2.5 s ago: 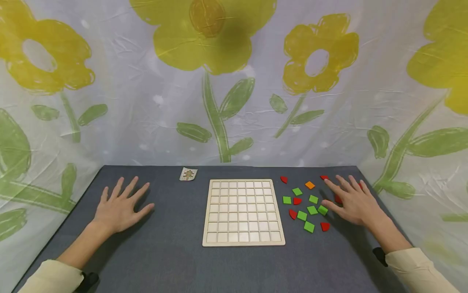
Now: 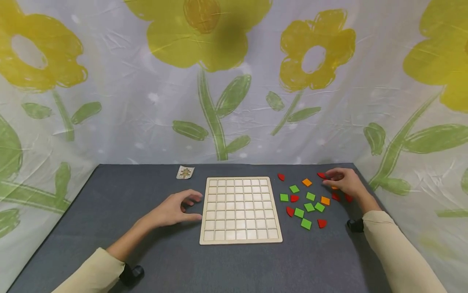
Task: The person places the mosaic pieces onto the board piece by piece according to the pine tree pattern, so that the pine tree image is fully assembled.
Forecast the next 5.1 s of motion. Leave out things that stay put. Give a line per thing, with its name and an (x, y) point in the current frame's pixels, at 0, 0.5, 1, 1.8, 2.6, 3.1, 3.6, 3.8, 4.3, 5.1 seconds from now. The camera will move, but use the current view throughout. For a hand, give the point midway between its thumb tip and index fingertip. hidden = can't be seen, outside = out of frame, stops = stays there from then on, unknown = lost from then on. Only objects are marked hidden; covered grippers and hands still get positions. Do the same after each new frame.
red triangle mosaic piece: hidden hidden hidden (324, 179) (311, 186) (298, 190) (278, 189) (273, 187) (258, 182) (244, 180)
right hand: (317, 178) (316, 180) (316, 179) (316, 180) (302, 187) (289, 190) (272, 189) (266, 185) (253, 180) (240, 177)

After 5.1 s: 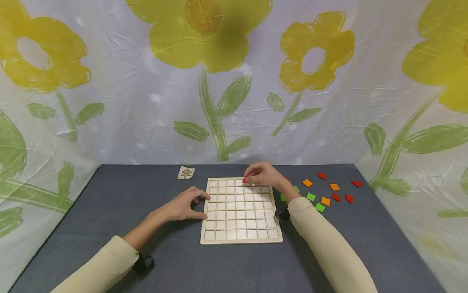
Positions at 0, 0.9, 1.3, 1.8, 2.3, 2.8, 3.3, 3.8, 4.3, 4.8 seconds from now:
right hand: (240, 178) (233, 181) (233, 181) (234, 181) (247, 176) (267, 173) (276, 175) (274, 176) stops

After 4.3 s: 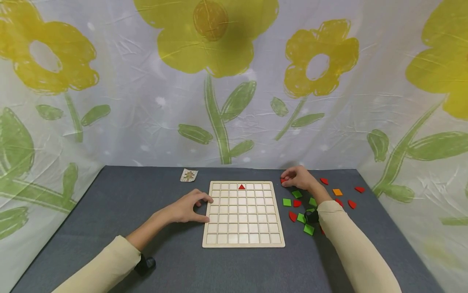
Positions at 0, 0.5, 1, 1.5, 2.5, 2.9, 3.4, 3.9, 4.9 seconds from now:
red quarter-circle mosaic piece: (283, 180) (284, 181) (286, 181) (286, 181) (275, 189) (265, 191) (254, 191) (242, 190) (234, 193)
right hand: (276, 181) (277, 182) (279, 182) (279, 181) (270, 187) (260, 189) (249, 188) (238, 187) (228, 191)

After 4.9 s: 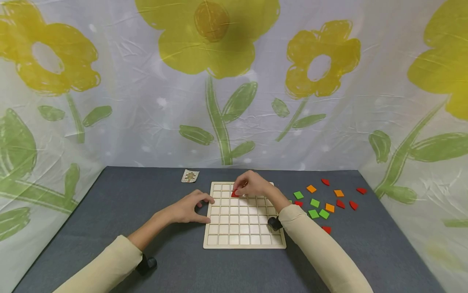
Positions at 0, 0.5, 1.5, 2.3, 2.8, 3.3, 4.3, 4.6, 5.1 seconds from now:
right hand: (229, 191) (229, 192) (231, 191) (262, 189) (281, 193) (291, 200) (290, 204) stops

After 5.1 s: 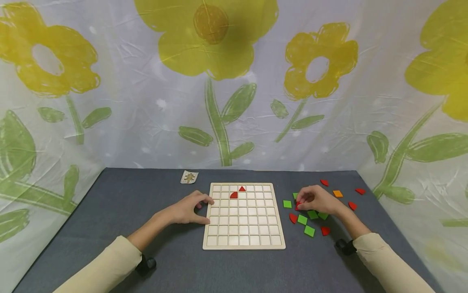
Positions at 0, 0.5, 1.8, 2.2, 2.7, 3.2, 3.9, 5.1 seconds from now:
red quarter-circle mosaic piece: (298, 205) (300, 202) (283, 194) (273, 191) (264, 191) (254, 193) (251, 195) (251, 195)
right hand: (292, 205) (292, 201) (273, 196) (266, 192) (256, 188) (247, 189) (244, 192) (256, 190)

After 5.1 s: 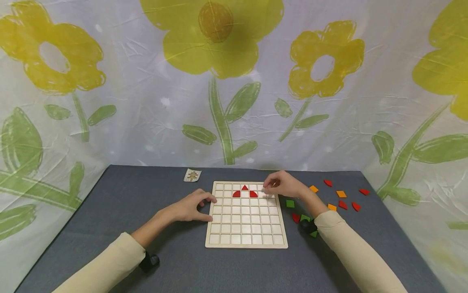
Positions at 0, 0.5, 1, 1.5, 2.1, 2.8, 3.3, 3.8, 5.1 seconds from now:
green square mosaic piece: (290, 203) (290, 203) (290, 203) (290, 203) (290, 204) (291, 203) (292, 203) (288, 200) (260, 193)
right hand: (259, 190) (279, 195) (284, 199) (286, 200) (283, 204) (284, 204) (284, 204) (282, 198) (253, 190)

